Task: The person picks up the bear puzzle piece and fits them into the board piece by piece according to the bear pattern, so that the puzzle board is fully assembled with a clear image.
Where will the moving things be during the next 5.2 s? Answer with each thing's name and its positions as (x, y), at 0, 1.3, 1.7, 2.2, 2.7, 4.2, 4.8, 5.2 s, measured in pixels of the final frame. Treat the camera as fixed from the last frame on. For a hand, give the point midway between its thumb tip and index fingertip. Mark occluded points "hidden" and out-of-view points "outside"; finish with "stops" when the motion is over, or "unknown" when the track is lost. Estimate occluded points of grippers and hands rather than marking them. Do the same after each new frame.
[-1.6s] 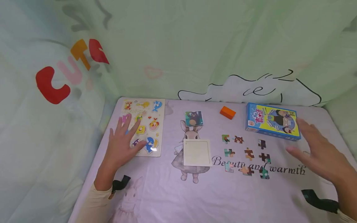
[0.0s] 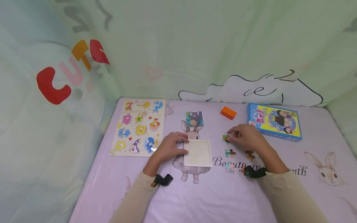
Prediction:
green corner jigsaw piece: (226, 138) (225, 138) (219, 139) (207, 142) (195, 142) (191, 143) stops
right hand: (235, 137) (235, 138) (229, 137) (216, 139) (205, 140) (203, 141) stops

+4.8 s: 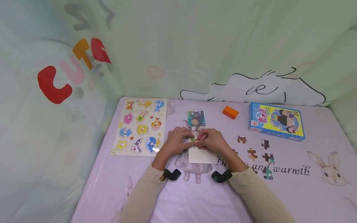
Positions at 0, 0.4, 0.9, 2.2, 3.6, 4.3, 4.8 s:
brown edge jigsaw piece: (242, 139) (242, 139) (242, 139) (241, 139) (236, 138) (212, 140) (201, 140)
right hand: (205, 142) (205, 142) (205, 142) (245, 135) (245, 139) (221, 137) (213, 138)

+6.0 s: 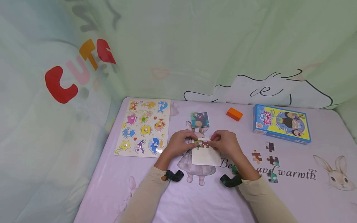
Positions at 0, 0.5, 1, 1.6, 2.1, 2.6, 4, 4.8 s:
right hand: (217, 141) (218, 142) (217, 142) (217, 142) (217, 142) (223, 142) (279, 143) (279, 146)

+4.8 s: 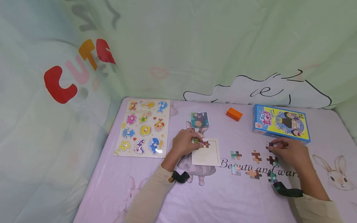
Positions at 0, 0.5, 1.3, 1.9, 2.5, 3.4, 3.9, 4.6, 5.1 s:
dark purple corner jigsaw piece: (270, 146) (271, 147) (238, 145) (215, 145) (213, 145) stops
right hand: (279, 146) (280, 146) (245, 143) (225, 143) (221, 142) stops

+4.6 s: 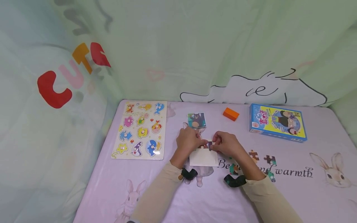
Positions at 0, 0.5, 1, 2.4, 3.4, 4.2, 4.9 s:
left hand: (211, 142) (212, 143) (212, 145) (203, 142) stops
right hand: (220, 145) (219, 144) (218, 143) (219, 143) (247, 144) (242, 154) (238, 152)

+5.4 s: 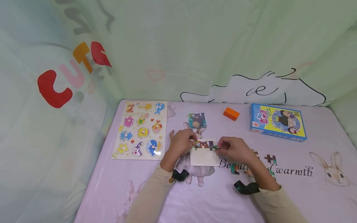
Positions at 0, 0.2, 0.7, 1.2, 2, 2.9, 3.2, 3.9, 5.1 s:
teal and brown jigsaw piece: (215, 148) (210, 149) (205, 151) (204, 152) (204, 152) (204, 152) (203, 152) (198, 152) (196, 151)
right hand: (225, 150) (220, 152) (214, 153) (214, 154) (214, 154) (214, 154) (214, 154) (210, 151) (211, 151)

